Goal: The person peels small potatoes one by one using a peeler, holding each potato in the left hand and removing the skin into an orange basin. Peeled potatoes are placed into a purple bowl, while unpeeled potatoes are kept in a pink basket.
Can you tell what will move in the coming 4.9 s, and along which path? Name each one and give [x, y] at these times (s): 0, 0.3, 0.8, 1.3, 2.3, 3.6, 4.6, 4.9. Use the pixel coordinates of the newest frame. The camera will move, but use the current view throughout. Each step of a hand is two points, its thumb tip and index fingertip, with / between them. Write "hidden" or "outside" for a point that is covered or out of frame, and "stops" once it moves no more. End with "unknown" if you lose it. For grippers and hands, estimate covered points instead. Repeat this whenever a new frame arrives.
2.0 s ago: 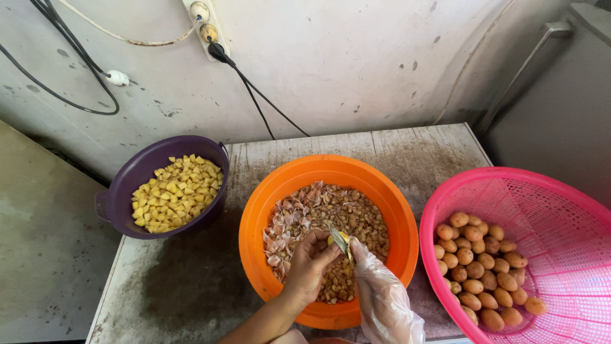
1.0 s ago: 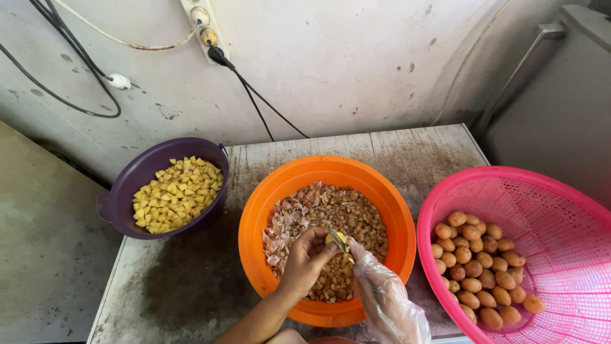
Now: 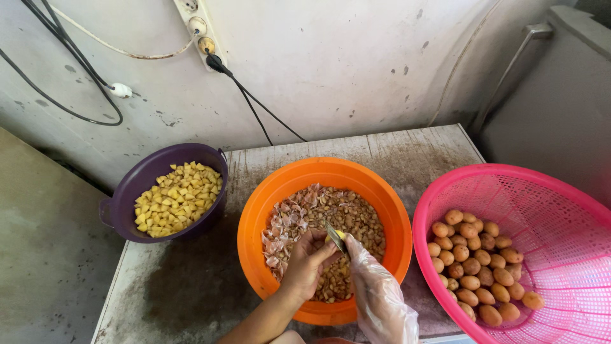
small metal peeling knife: [336, 238] [364, 223] [391, 267] [419, 311] [386, 269] [331, 243] [327, 247] [355, 237]
small yellow potato: [335, 237] [341, 248] [514, 283] [530, 280] stops
small potato: hidden hidden hidden hidden [368, 213] [323, 247] [327, 250] [341, 270]
left hand: [331, 243]/[328, 237] [346, 253]/[342, 243] [532, 295]/[537, 271] [521, 301]/[528, 300] [372, 221]/[375, 202] [329, 258]/[325, 239] [323, 260]/[322, 243] [337, 275]/[338, 258]
right hand: [355, 275]/[347, 245] [374, 235]/[360, 225] [411, 304]/[407, 305] [450, 343]/[441, 336] [413, 304]/[403, 287] [351, 266]/[344, 242] [352, 280]/[345, 255] [370, 273]/[364, 248]

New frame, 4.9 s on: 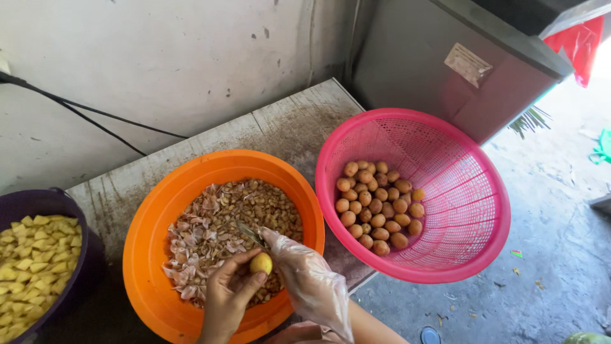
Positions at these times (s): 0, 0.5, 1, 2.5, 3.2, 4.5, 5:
small metal peeling knife: [251, 234] [242, 251] [242, 250] [246, 239] [235, 247] [234, 249] [236, 243]
small potato: [261, 264] [248, 253] [250, 249] [240, 254] [240, 249] [235, 245] [233, 247]
left hand: [258, 271]/[254, 252] [251, 267]/[248, 246] [248, 260]/[245, 238] [244, 262]/[239, 244] [246, 257]/[240, 238] [240, 255]/[234, 238] [240, 259]/[235, 237]
right hand: [278, 263]/[263, 243] [275, 273]/[260, 249] [274, 281]/[269, 257] [265, 260]/[254, 237] [262, 267]/[247, 242] [264, 271]/[248, 248] [264, 267]/[252, 245]

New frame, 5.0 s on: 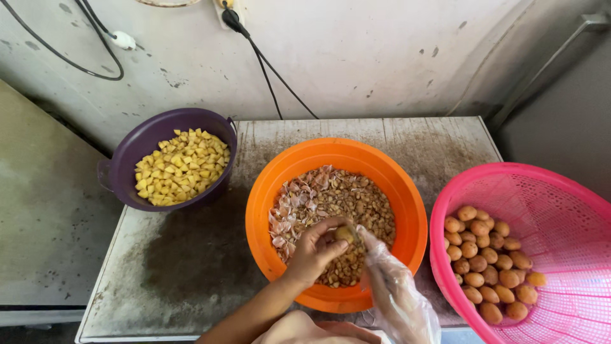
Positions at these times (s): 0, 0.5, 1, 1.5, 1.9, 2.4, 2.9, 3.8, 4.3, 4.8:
right hand: [371, 267]/[366, 241] [363, 269]/[365, 244] [369, 272]/[367, 244] [367, 272]/[366, 249] [369, 268]/[366, 240] [370, 262]/[364, 235] [366, 265]/[362, 237] [378, 259]/[371, 237] [366, 267]/[358, 240] [374, 254]/[365, 233]

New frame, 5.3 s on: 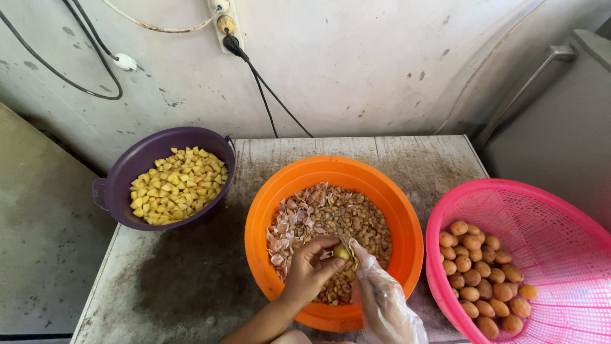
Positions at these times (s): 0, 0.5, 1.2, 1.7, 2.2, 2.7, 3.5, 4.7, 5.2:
left hand: [344, 263]/[343, 245] [337, 258]/[339, 239] [341, 261]/[342, 243] [338, 258]/[339, 240] [341, 262]/[342, 242] [340, 260]/[341, 240] [341, 261]/[342, 240] [343, 262]/[340, 244] [335, 256]/[326, 242]

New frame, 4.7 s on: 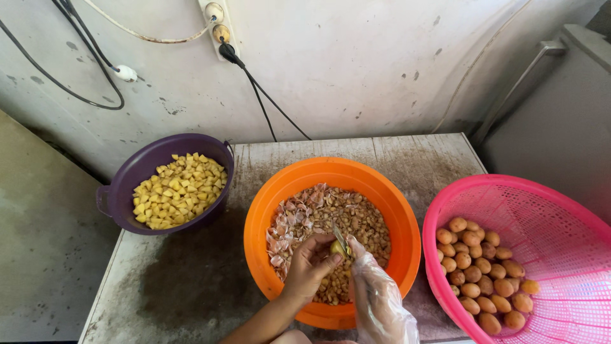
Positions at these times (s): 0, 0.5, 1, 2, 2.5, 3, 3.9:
small metal peeling knife: [341, 240] [335, 248] [338, 245] [352, 235] [347, 233] [351, 237] [335, 251]
small potato: [338, 247] [331, 245] [336, 248] [348, 260] [345, 254] [338, 249] [334, 247]
left hand: [341, 260]/[338, 243] [333, 255]/[324, 242] [341, 260]/[331, 247] [341, 262]/[345, 246] [338, 257]/[344, 243] [335, 254]/[337, 241] [332, 255]/[330, 240]
right hand: [360, 274]/[357, 246] [354, 281]/[346, 255] [359, 280]/[358, 255] [365, 272]/[359, 248] [366, 279]/[365, 256] [370, 278]/[368, 253] [354, 288]/[357, 272]

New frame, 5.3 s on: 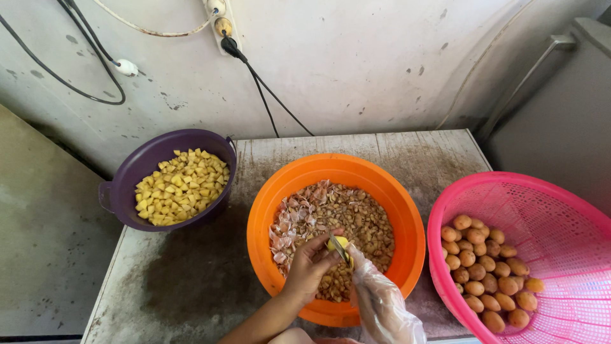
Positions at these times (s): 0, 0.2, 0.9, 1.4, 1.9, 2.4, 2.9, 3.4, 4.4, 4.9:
small metal peeling knife: [339, 247] [339, 246] [335, 248] [349, 231] [344, 244] [340, 248] [361, 237] [340, 247] [343, 244] [347, 236]
small potato: [337, 244] [338, 245] [335, 242] [345, 254] [340, 251] [336, 245] [340, 249] [335, 241] [342, 248] [347, 255]
left hand: [340, 255]/[341, 233] [338, 254]/[339, 236] [333, 249]/[331, 236] [341, 260]/[340, 245] [339, 256]/[338, 242] [333, 249]/[333, 238] [336, 253]/[339, 236] [328, 242]/[335, 234] [335, 246]/[340, 242] [343, 255]/[346, 251]
right hand: [358, 283]/[353, 252] [360, 280]/[358, 260] [357, 284]/[353, 256] [367, 278]/[365, 250] [363, 280]/[365, 260] [362, 282]/[360, 256] [371, 274]/[366, 249] [358, 284]/[357, 255] [363, 281]/[359, 253] [363, 276]/[366, 258]

